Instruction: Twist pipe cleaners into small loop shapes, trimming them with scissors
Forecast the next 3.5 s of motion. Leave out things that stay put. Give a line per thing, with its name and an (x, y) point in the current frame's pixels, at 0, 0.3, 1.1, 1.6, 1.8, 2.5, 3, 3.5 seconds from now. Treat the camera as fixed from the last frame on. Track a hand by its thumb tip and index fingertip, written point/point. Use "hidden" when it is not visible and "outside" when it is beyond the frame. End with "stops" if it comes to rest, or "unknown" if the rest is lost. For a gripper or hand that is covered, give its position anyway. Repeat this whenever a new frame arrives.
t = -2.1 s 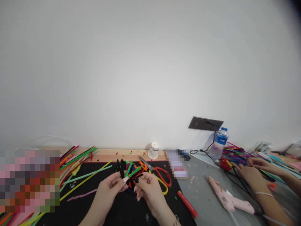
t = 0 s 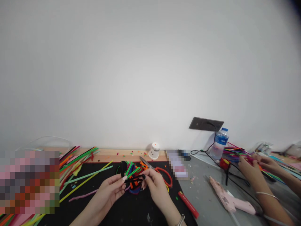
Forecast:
green and black pipe cleaner loop: (130, 176) (130, 176) (131, 176) (131, 177) (132, 177) (135, 182) (132, 176) (135, 185)
left hand: (128, 179)/(125, 177) (128, 180)/(125, 177) (129, 181)/(125, 179) (129, 181)/(125, 179) (128, 182)/(125, 180) (133, 184)/(129, 187) (131, 180)/(130, 179) (139, 189)/(136, 195)
right hand: (144, 175)/(141, 177) (145, 176)/(142, 178) (146, 177)/(144, 180) (146, 175)/(144, 178) (146, 176)/(145, 179) (148, 176)/(148, 182) (143, 176)/(137, 178) (139, 176)/(141, 186)

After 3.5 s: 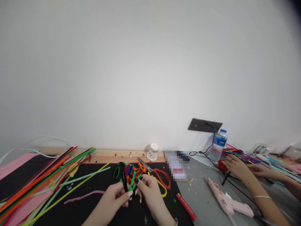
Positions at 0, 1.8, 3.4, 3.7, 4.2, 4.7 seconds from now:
green and black pipe cleaner loop: (132, 186) (131, 202) (130, 196) (131, 196) (127, 201) (131, 194)
right hand: (136, 177)/(138, 188) (134, 190)/(137, 191) (133, 190)/(135, 201) (136, 194)/(137, 198) (136, 187)/(140, 195) (135, 185)/(137, 197)

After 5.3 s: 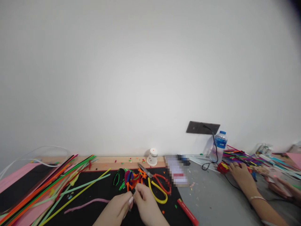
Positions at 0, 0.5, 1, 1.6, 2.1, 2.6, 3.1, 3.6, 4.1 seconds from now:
green and black pipe cleaner loop: (131, 201) (126, 208) (127, 206) (129, 199) (131, 200) (130, 202) (127, 208) (131, 196) (131, 199)
left hand: (135, 197)/(131, 212) (130, 202)/(125, 213) (132, 192)/(130, 207) (130, 200)/(133, 205) (130, 202)/(132, 208) (130, 203)/(128, 217) (134, 196)/(129, 214) (132, 198)/(132, 209) (125, 202)/(132, 203)
right hand: (135, 192)/(137, 201) (133, 198)/(133, 207) (134, 192)/(137, 203) (136, 191)/(139, 200) (134, 192)/(137, 202) (135, 194)/(137, 202) (137, 194)/(136, 203) (137, 186)/(138, 200) (135, 197)/(135, 201)

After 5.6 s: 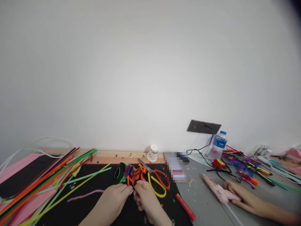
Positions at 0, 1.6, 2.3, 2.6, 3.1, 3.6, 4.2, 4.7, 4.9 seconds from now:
green and black pipe cleaner loop: (132, 190) (121, 188) (116, 178) (112, 178) (114, 179) (116, 179) (118, 179) stops
red and yellow handled scissors: (154, 176) (152, 175) (149, 175) (140, 181) (133, 188) (133, 188) (135, 189) (136, 189) (136, 187)
left hand: (126, 193)/(132, 196) (128, 177)/(129, 176) (120, 170)/(120, 175) (115, 170)/(116, 172) (117, 173)/(119, 178) unknown
right hand: (135, 185)/(135, 193) (160, 183)/(157, 174) (148, 178)/(152, 179) (138, 189)/(142, 181) (131, 196)/(137, 191) (131, 196)/(137, 193) (138, 196)/(138, 197) (139, 193)/(138, 196) (141, 190)/(140, 192)

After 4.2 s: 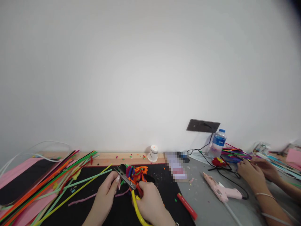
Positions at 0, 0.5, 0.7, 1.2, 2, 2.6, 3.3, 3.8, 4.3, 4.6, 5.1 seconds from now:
green and black pipe cleaner loop: (119, 181) (120, 180) (120, 182) (121, 185) (136, 189) (135, 189) (135, 188) (135, 189) (138, 188) (144, 180) (145, 187)
red and yellow handled scissors: (136, 190) (137, 190) (137, 188) (158, 174) stops
bunch of long colorful pipe cleaners: (65, 175) (65, 175) (65, 175) (65, 175) (65, 175) (65, 175) (65, 175) (65, 175) (65, 175) (65, 175) (59, 180)
left hand: (121, 177)/(120, 185) (122, 177)/(121, 185) (123, 176)/(123, 183) (124, 176)/(124, 177) (135, 190)/(133, 194) (137, 189)/(129, 200) (136, 189)/(128, 200) (136, 189)/(129, 200) (135, 191)/(130, 206) (119, 179)/(114, 187) (95, 178)/(94, 181)
right hand: (140, 197)/(139, 198) (140, 194)/(140, 197) (142, 191)/(141, 193) (160, 177)/(160, 174) (141, 179)/(143, 187) (136, 182)/(138, 195) (137, 181)/(140, 194) (139, 183)/(139, 195) (143, 178)/(145, 191) (152, 172)/(151, 181) (155, 170)/(152, 181)

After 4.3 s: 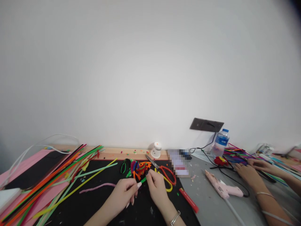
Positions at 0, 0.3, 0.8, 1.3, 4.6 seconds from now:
green and black pipe cleaner loop: (143, 181) (149, 174) (150, 180) stops
bunch of long colorful pipe cleaners: (73, 166) (73, 166) (70, 170) (73, 165) (86, 153)
left hand: (141, 183)/(136, 196) (126, 171)/(121, 179) (103, 171)/(103, 173) (109, 142)/(108, 144) (98, 141)/(98, 141)
right hand: (148, 172)/(150, 184) (156, 167)/(155, 175) (160, 165)/(157, 175) (161, 165)/(157, 175) (158, 166)/(155, 176)

